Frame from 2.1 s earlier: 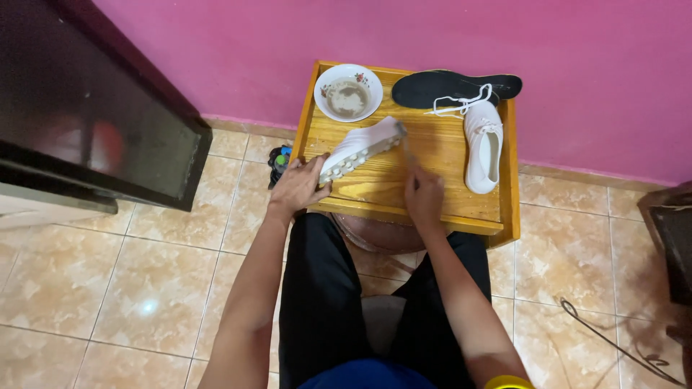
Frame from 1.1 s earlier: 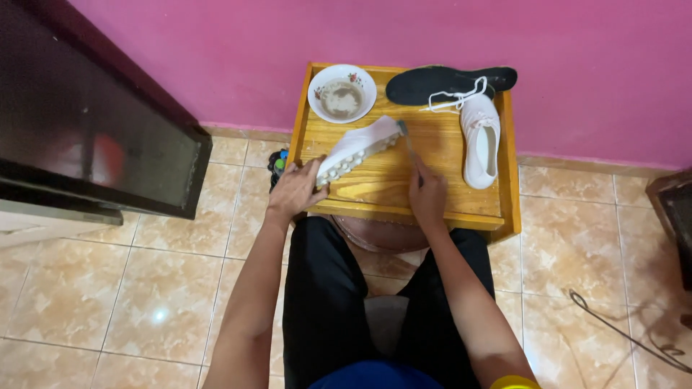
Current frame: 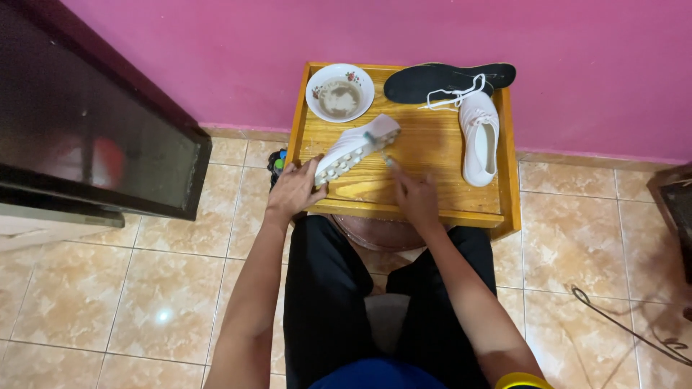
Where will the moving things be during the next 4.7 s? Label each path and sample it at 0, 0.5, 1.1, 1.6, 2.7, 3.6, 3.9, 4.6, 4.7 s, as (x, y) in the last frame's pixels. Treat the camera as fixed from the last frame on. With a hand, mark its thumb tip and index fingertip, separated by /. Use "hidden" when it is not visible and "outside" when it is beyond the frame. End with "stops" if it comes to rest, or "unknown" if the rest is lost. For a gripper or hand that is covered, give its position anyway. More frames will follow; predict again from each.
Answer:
toothbrush: (386, 159) (396, 156) (406, 150) (409, 147) (391, 163) (388, 155) (398, 153) stops
right hand: (396, 178)/(393, 177) (402, 172)/(401, 183) (409, 168)/(405, 155) (409, 172)/(406, 169) (402, 171)/(400, 173) (402, 170)/(399, 177) (406, 170)/(403, 168) (405, 171)/(402, 161) (400, 173)/(400, 174)

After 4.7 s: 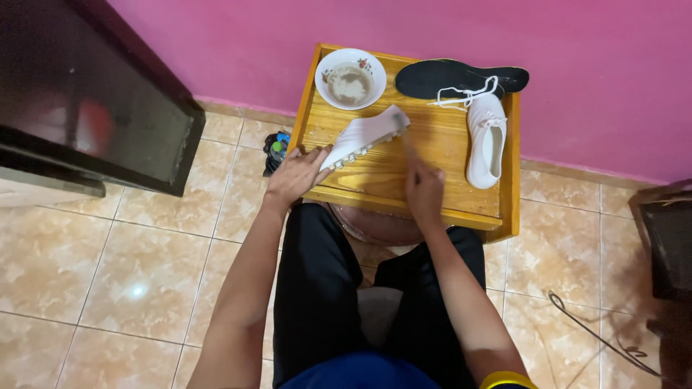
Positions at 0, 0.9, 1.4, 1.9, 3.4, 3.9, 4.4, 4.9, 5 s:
toothbrush: (410, 148) (417, 145) (408, 142) (409, 146) (402, 155) (363, 165) (349, 181) (378, 163) (368, 164)
left hand: (329, 169)/(331, 147) (319, 175)/(330, 144) (317, 177)/(330, 145) (319, 176)/(329, 144) (324, 170)/(329, 146) stops
right hand: (407, 170)/(406, 170) (416, 162)/(414, 148) (410, 164)/(409, 152) (411, 165)/(410, 152) (401, 180)/(399, 166) (370, 195)/(367, 182) (358, 202)/(354, 189) (378, 193)/(378, 181) (375, 195)/(374, 184)

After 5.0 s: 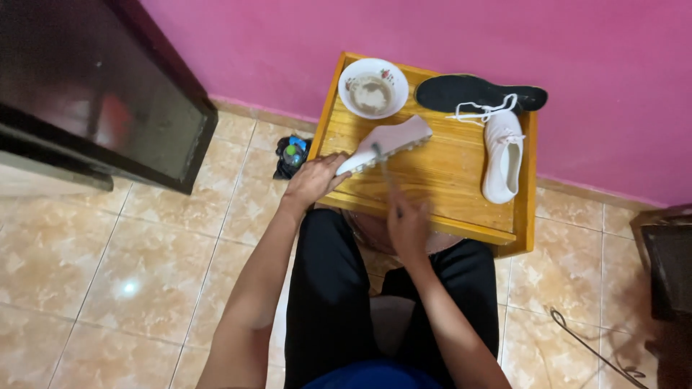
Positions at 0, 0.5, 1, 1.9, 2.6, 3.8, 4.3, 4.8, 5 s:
toothbrush: (386, 173) (420, 163) (425, 161) (437, 163) (429, 162) (435, 162) (436, 162) (428, 163) (427, 161)
right hand: (391, 204)/(391, 193) (414, 187)/(414, 175) (431, 180)/(429, 181) (437, 183)/(438, 167) (432, 186)/(431, 176) (434, 186)/(433, 173) (435, 183)/(433, 171) (431, 182)/(429, 173) (428, 185)/(426, 185)

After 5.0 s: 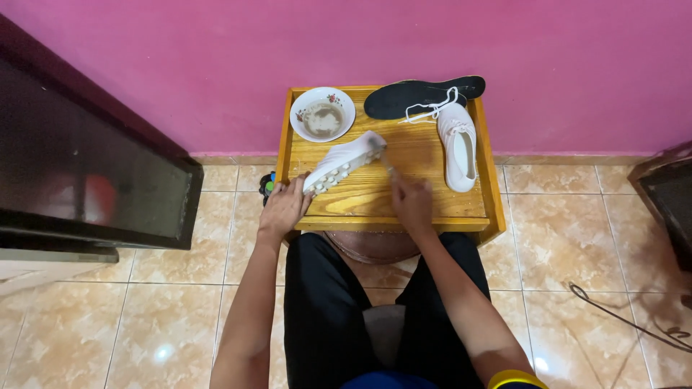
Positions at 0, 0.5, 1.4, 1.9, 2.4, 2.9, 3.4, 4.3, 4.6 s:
right hand: (393, 187)/(393, 188) (391, 188)/(387, 176) (398, 185)/(394, 173) (397, 185)/(394, 182) (393, 189)/(388, 181) (395, 187)/(391, 176) stops

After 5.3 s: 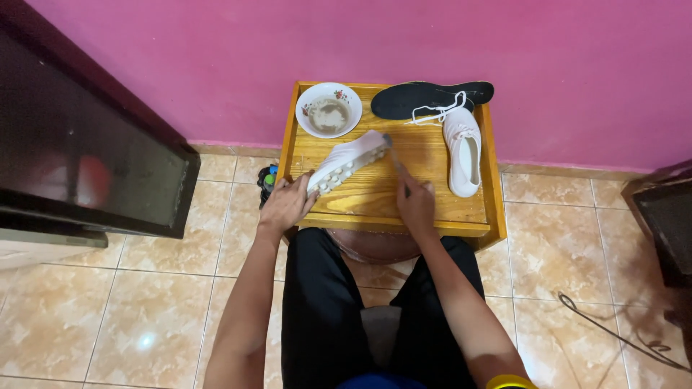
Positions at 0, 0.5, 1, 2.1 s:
right hand: (401, 182)/(399, 165) (400, 184)/(397, 170) (401, 181)/(398, 166) (396, 186)/(394, 179)

